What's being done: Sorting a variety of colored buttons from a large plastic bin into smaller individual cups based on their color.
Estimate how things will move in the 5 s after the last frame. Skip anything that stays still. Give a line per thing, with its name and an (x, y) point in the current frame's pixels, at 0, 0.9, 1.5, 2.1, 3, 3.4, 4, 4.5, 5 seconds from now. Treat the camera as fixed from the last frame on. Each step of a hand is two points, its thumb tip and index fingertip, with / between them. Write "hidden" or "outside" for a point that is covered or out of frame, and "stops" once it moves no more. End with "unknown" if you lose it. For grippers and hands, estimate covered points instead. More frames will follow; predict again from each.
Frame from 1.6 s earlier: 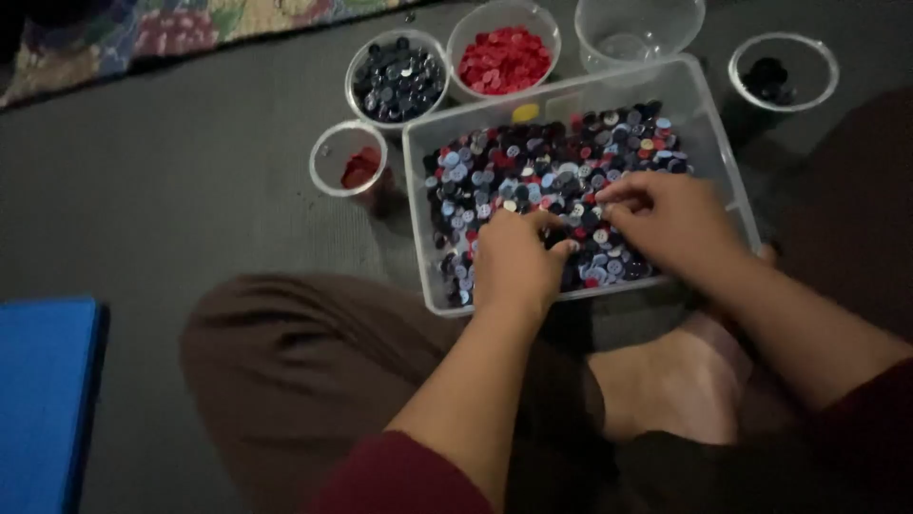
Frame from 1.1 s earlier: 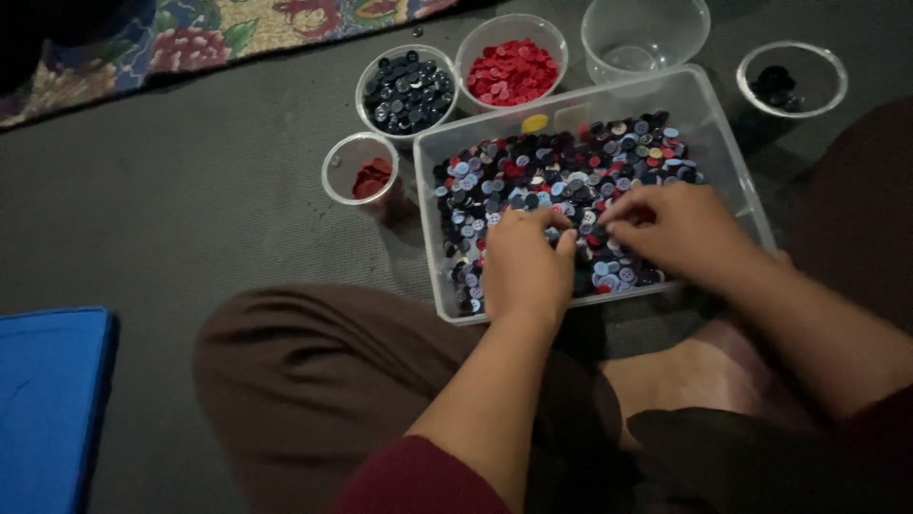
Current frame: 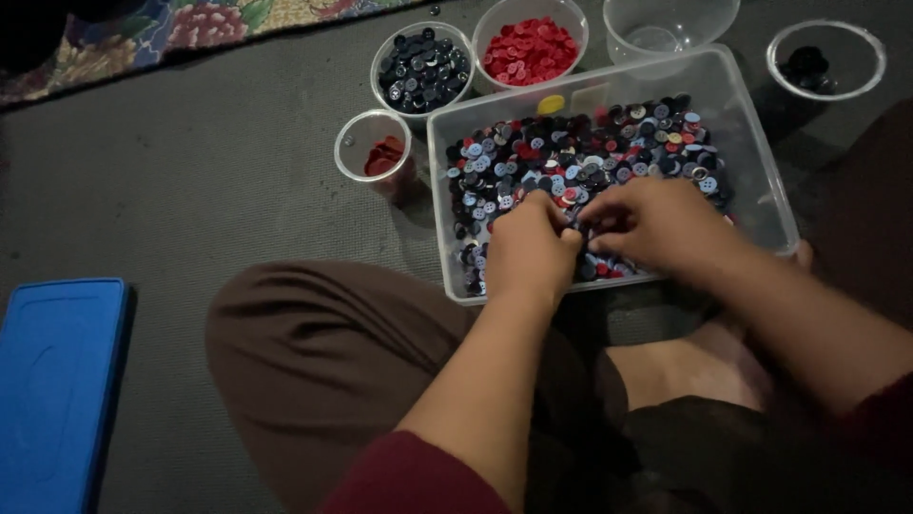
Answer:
dark navy button: (579, 226) (582, 224) (582, 238) (586, 238) (462, 67) hidden hidden hidden hidden
left hand: (564, 238)/(563, 232) (563, 231)/(557, 222) (557, 239)/(552, 229) (575, 242)/(564, 232) (446, 66)/(441, 55) (521, 168)/(501, 143) (582, 233)/(544, 217) (525, 213)/(519, 198) (587, 194)/(570, 159)
right hand: (599, 246)/(590, 224) (598, 238)/(602, 221) (591, 255)/(595, 239) (592, 254)/(596, 243) (477, 84)/(468, 65) (559, 175)/(561, 146) (563, 241)/(578, 236) (660, 181)/(657, 173) (630, 191)/(624, 176)

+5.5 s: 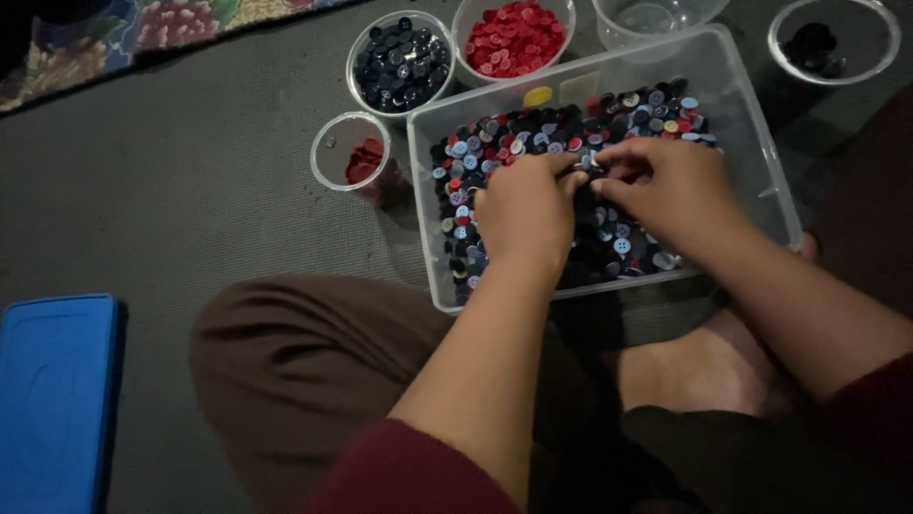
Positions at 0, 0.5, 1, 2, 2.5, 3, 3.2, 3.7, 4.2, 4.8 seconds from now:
dark navy button: (582, 166) (572, 183) (541, 198) hidden hidden hidden hidden hidden hidden hidden
left hand: (575, 182)/(577, 169) (569, 199)/(564, 187) (534, 213)/(531, 206) (511, 224)/(482, 201) (560, 279)/(528, 240) (532, 226)/(520, 220) (564, 207)/(534, 195) (550, 198)/(537, 195) (555, 202)/(552, 189) (572, 205)/(552, 211)
right hand: (603, 188)/(601, 166) (612, 185)/(607, 175) (603, 200)/(595, 184) (495, 115)/(483, 88) (606, 266)/(616, 222) (644, 223)/(628, 205) (649, 212)/(639, 201) (637, 173)/(638, 148) (650, 166)/(647, 163) (649, 166)/(634, 172)

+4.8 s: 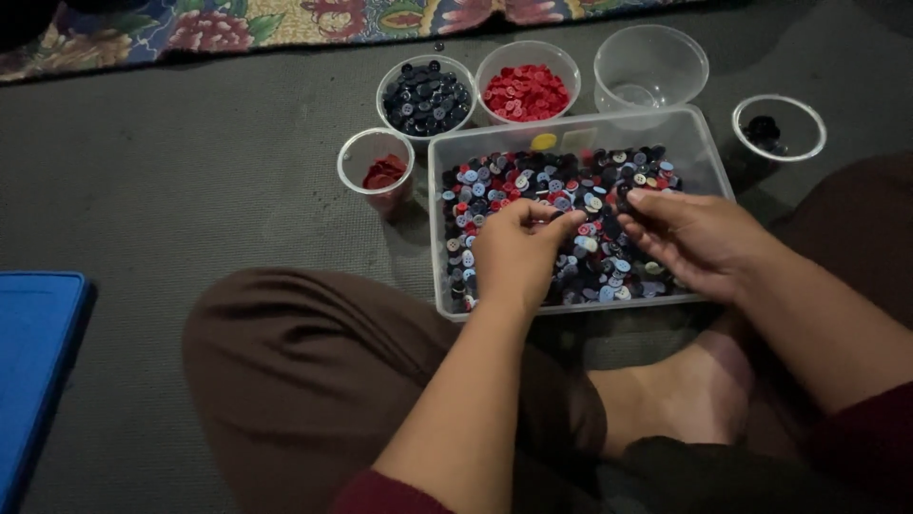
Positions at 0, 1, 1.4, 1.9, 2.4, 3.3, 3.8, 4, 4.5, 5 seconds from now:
dark navy button: (562, 214) (542, 230) hidden hidden hidden hidden hidden hidden hidden hidden
dark navy button: (623, 198) (615, 217) (603, 231) (586, 217) hidden hidden hidden hidden hidden hidden
left hand: (577, 221)/(557, 226) (543, 240)/(545, 242) (461, 117)/(452, 112) (529, 235)/(518, 216) (528, 259)/(522, 240) (566, 295)/(530, 264) (534, 219)/(534, 195) (511, 197)/(483, 161) (641, 281)/(623, 267) (515, 264)/(499, 258)
right hand: (641, 198)/(626, 204) (631, 217)/(618, 220) (619, 229)/(607, 227) (601, 216)/(592, 211) (512, 99)/(499, 96) (611, 290)/(620, 254) (578, 220)/(592, 226) (651, 199)/(647, 177) (667, 206)/(649, 169) (640, 238)/(622, 223)

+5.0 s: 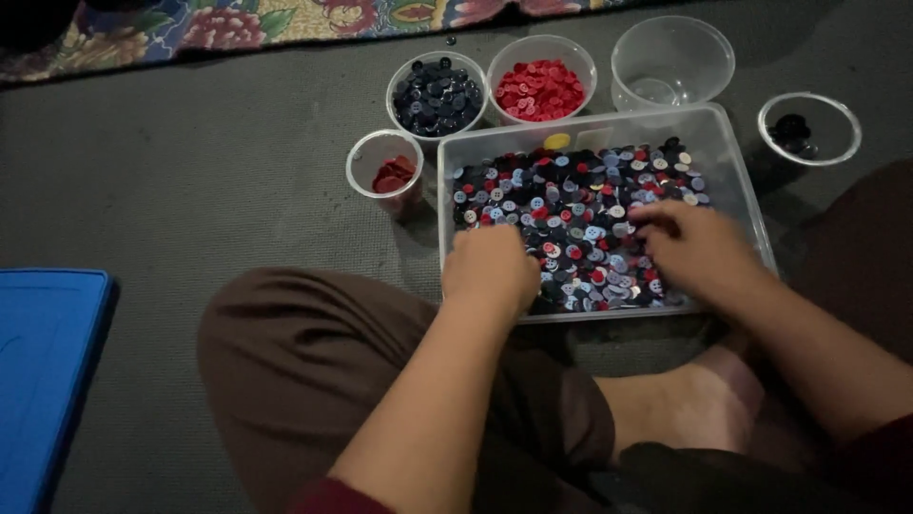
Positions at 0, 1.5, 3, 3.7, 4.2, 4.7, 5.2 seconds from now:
dark navy button: hidden hidden (525, 239) (524, 242) (434, 83) hidden hidden
dark navy button: hidden hidden (631, 214) (624, 226) (601, 243) (512, 126) hidden
left hand: (524, 264)/(508, 257) (515, 240)/(514, 232) (523, 249)/(525, 245) (521, 252)/(525, 249) (445, 95)/(423, 82) (529, 247)/(509, 214) (525, 271)/(522, 235)
right hand: (654, 237)/(636, 221) (575, 238)/(560, 221) (640, 226)/(638, 207) (641, 229)/(629, 223) (616, 253)/(607, 243) (523, 112)/(522, 114) (567, 246)/(547, 232)

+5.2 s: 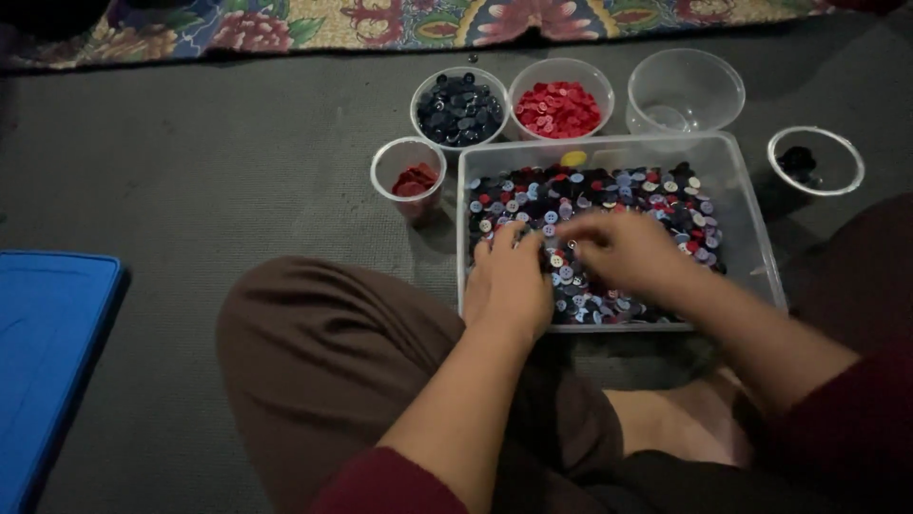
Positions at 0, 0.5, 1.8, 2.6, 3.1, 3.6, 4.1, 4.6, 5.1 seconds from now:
left hand: (540, 277)/(538, 244) (553, 257)/(536, 243) (528, 246)/(532, 239) (497, 140)/(482, 129) (525, 236)/(512, 214) (560, 250)/(542, 202) (565, 294)/(558, 299) (556, 254)/(557, 237) (569, 246)/(567, 238)
right hand: (581, 256)/(562, 242) (591, 269)/(588, 248) (581, 265)/(573, 249) (576, 240)/(571, 233) (549, 198)/(546, 179) (662, 257)/(634, 245) (620, 258)/(596, 246) (665, 241)/(650, 225) (606, 268)/(605, 245)

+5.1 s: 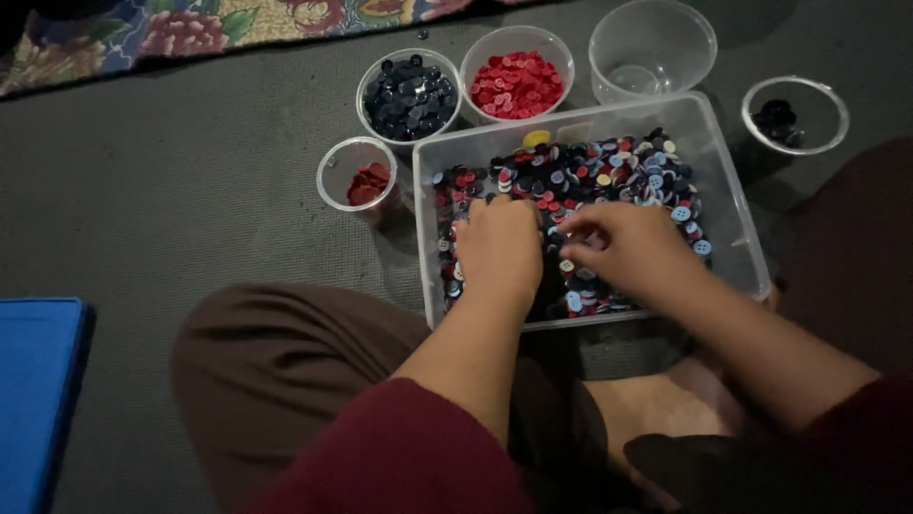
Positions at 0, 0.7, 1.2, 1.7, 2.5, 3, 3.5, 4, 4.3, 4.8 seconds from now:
dark navy button: hidden (580, 232) (554, 247) (552, 245) (555, 233) hidden hidden hidden hidden hidden
left hand: (533, 238)/(530, 229) (530, 257)/(529, 253) (536, 261)/(534, 249) (535, 275)/(526, 266) (487, 210)/(476, 197) (483, 266)/(478, 246) (469, 230)/(469, 222) (492, 243)/(485, 238) (494, 248)/(490, 247) (513, 254)/(502, 246)
right hand: (571, 258)/(569, 234) (590, 232)/(584, 219) (595, 233)/(566, 232) (580, 240)/(557, 236) (560, 233)/(552, 235) (554, 166)/(561, 139) (563, 254)/(553, 230) (506, 210)/(487, 193) (496, 217)/(486, 204) (511, 229)/(513, 218)

